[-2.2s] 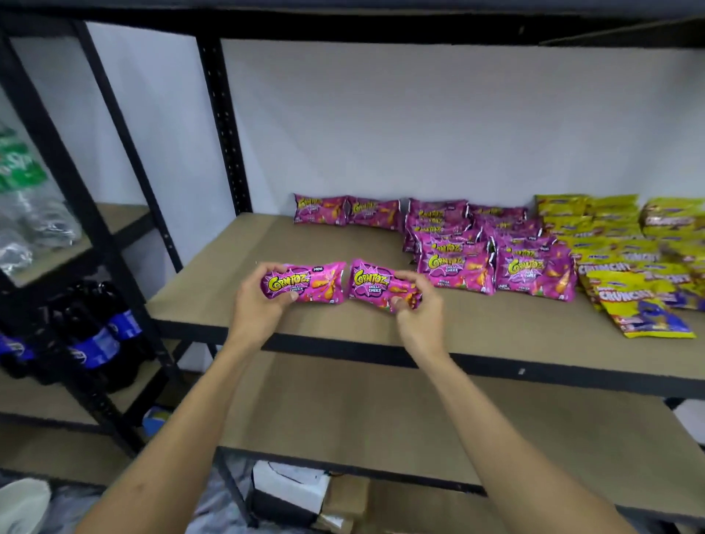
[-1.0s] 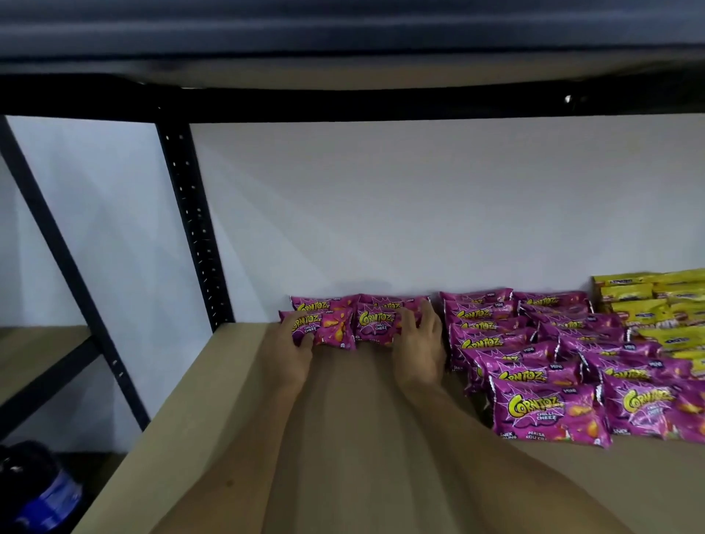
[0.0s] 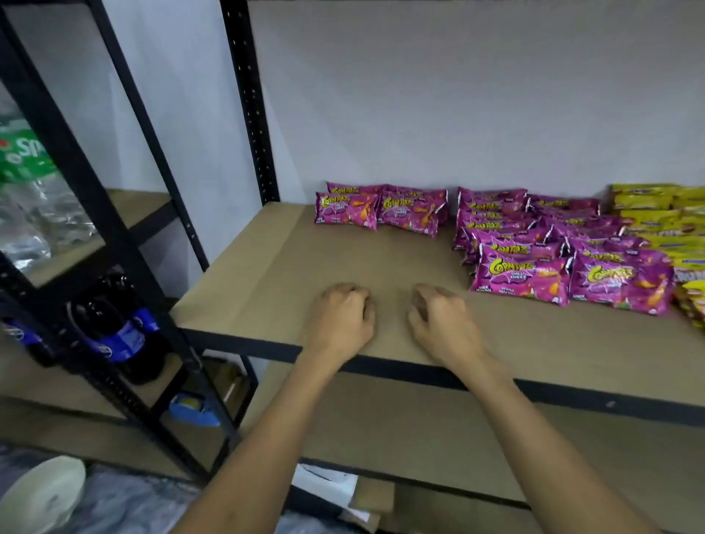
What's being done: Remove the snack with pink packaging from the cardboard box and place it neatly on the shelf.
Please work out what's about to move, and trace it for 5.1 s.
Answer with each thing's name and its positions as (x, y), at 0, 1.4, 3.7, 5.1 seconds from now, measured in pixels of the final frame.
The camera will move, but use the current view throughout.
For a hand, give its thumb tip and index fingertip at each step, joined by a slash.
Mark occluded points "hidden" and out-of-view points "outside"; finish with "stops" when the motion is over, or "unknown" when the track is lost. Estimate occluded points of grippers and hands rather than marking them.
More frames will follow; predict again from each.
left hand: (366, 303)/(366, 304) outside outside outside
right hand: (413, 309)/(413, 292) outside outside outside

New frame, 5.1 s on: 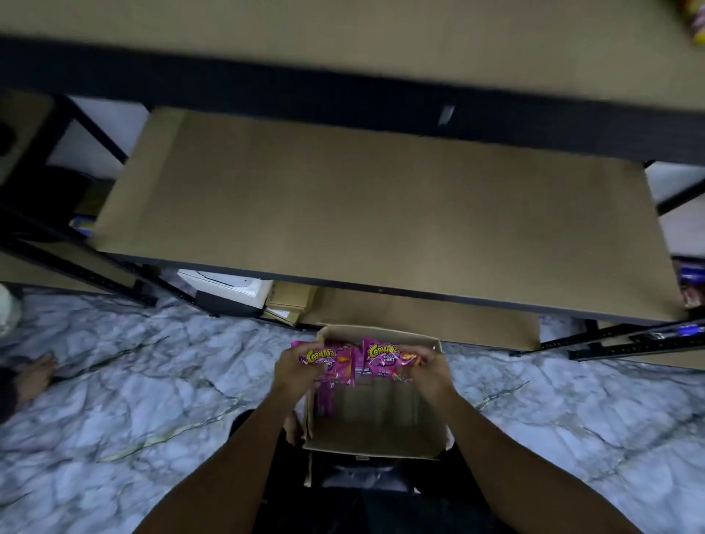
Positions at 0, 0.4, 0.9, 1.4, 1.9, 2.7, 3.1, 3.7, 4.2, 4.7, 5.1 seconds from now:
pink Corntoz snack packet: (327, 361) (270, 327) hidden hidden hidden outside outside hidden hidden hidden hidden
pink Corntoz snack packet: (391, 359) (396, 321) hidden hidden hidden outside outside hidden hidden hidden hidden
left hand: (323, 369)/(324, 348) (289, 341)/(292, 304) outside outside outside outside outside outside outside (318, 380)/(321, 369) (335, 386)/(334, 389)
right hand: (397, 377)/(394, 355) (409, 342)/(404, 309) (232, 106)/outside outside outside outside outside outside (207, 41)/outside (420, 366)/(419, 355) (401, 385)/(403, 373)

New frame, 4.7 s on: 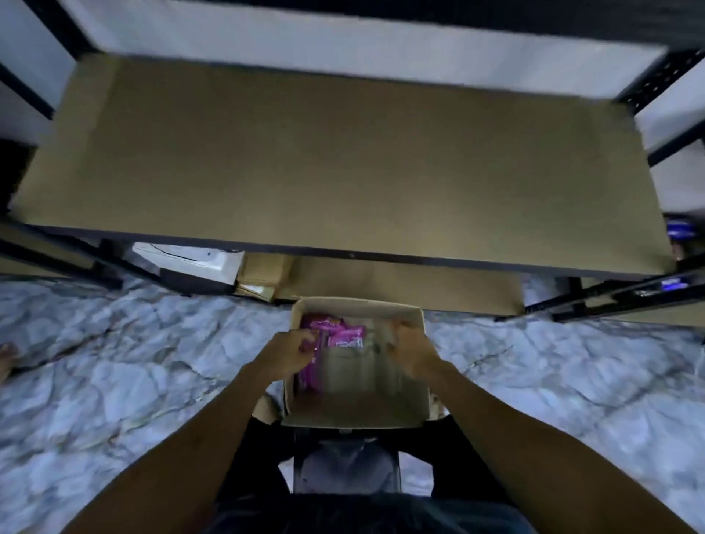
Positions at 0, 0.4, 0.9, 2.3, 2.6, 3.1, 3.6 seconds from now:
pink Corntoz snack packet: (310, 377) (310, 377) (310, 377) (322, 373) (331, 363) (341, 364) (336, 346)
left hand: (310, 353)/(313, 345) (326, 363)/(326, 365) (329, 356)/(330, 355) (322, 375)/(320, 357) (327, 361)/(325, 354) (334, 369)/(330, 365) (330, 360)/(330, 344)
right hand: (391, 341)/(392, 333) (381, 361)/(384, 351) (367, 362)/(364, 352) (356, 347)/(357, 353) (362, 339)/(358, 344) (366, 346)/(363, 348) (359, 343)/(354, 347)

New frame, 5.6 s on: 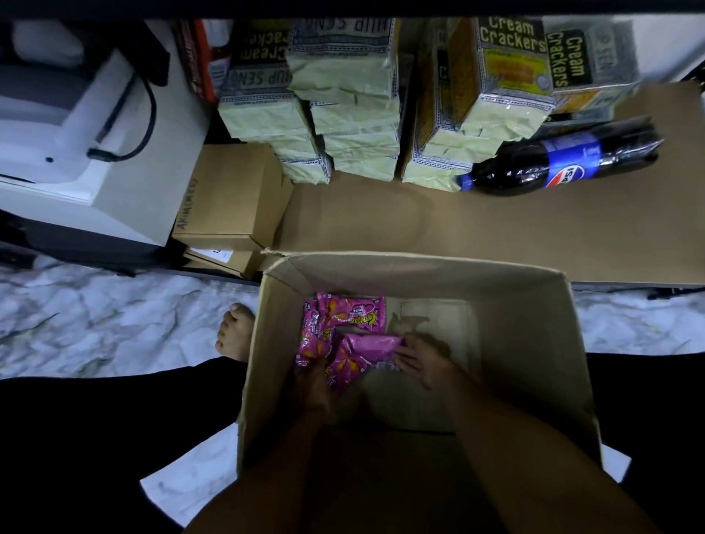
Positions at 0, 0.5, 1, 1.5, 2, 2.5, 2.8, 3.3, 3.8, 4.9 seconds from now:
pink Corntoz snack packet: (344, 369) (374, 373) (357, 394) (346, 382) (360, 371) (361, 374) (365, 369) (355, 426) (343, 386) hidden
pink Corntoz snack packet: (373, 349) (394, 340) (359, 358) (404, 357) (421, 349) (419, 370) (423, 377) (441, 397) (431, 387) hidden
left hand: (336, 381)/(328, 359) (360, 344)/(345, 347) (338, 386)/(309, 364) (333, 376)/(321, 366) (345, 370)/(333, 354) (345, 371)/(336, 357) (346, 356)/(334, 338) (327, 379)/(342, 368) (319, 351)/(327, 327) unknown
right hand: (401, 339)/(395, 343) (414, 336)/(406, 339) (381, 335)/(377, 337) (422, 370)/(425, 349) (417, 351)/(417, 363) (417, 366)/(429, 339) (418, 377)/(422, 344) (451, 362)/(468, 320) (434, 369)/(430, 340) unknown

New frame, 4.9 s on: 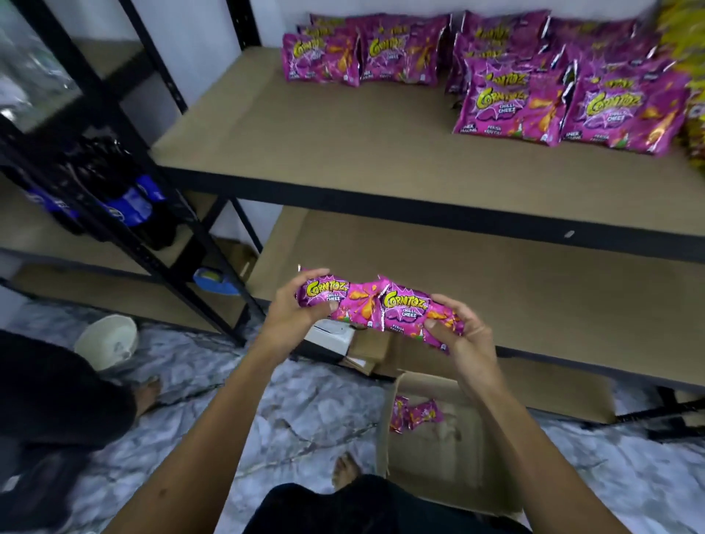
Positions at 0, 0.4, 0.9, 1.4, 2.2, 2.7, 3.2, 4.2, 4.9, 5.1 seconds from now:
pink Corntoz snack packet: (339, 299) (254, 156) (272, 78) (279, 27) (297, 12) outside stops
pink Corntoz snack packet: (419, 314) (344, 170) (361, 71) (356, 11) (373, 2) outside stops
pink Corntoz snack packet: (399, 414) (399, 414) (399, 414) (399, 414) (399, 414) (399, 414) (399, 414) (380, 383) (381, 406) (384, 402)
pink Corntoz snack packet: (423, 413) (423, 413) (423, 413) (423, 413) (423, 413) (423, 413) (423, 413) (406, 390) (411, 391) (416, 396)
left hand: (335, 310)/(331, 276) (258, 166)/(243, 127) (269, 91)/(253, 46) (273, 37)/(259, 3) (286, 36)/(266, 6) (303, 104)/(298, 75) (372, 357)/(367, 339) (390, 394)/(388, 382) (378, 396)/(379, 385) (382, 396)/(379, 381)
right hand: (423, 324)/(428, 298) (361, 199)/(369, 159) (378, 111)/(367, 71) (392, 82)/(371, 25) (389, 40)/(391, 17) (364, 113)/(353, 93) (425, 365)/(417, 348) (408, 400)/(411, 399) (409, 396)/(408, 399) (417, 398)/(416, 398)

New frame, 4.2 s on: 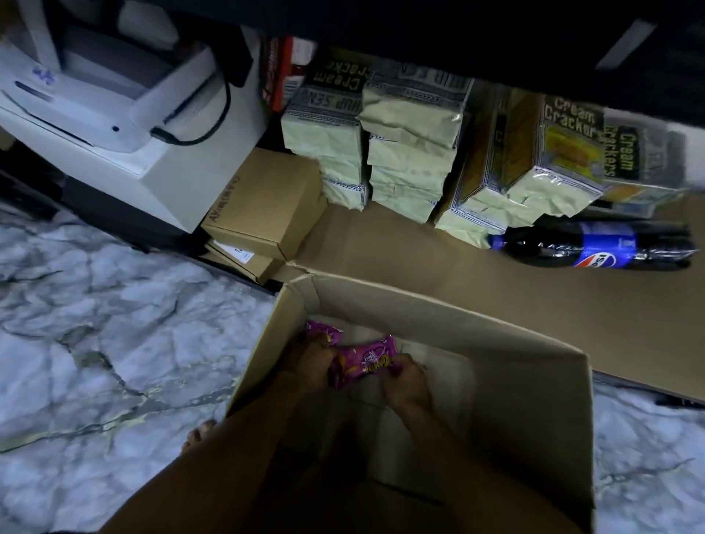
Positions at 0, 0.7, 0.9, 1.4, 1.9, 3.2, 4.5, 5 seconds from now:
pink Corntoz snack packet: (323, 336) (325, 375) (331, 369) (341, 412) hidden hidden hidden hidden
pink Corntoz snack packet: (365, 360) (381, 359) (389, 372) (404, 406) hidden hidden hidden hidden
left hand: (339, 359)/(340, 333) (323, 355)/(329, 336) (330, 356)/(330, 329) (322, 402)/(337, 351) outside/(172, 448) unknown
right hand: (376, 370)/(383, 366) (381, 361)/(378, 364) (395, 365)/(394, 365) (392, 412)/(414, 388) outside/(542, 504) unknown

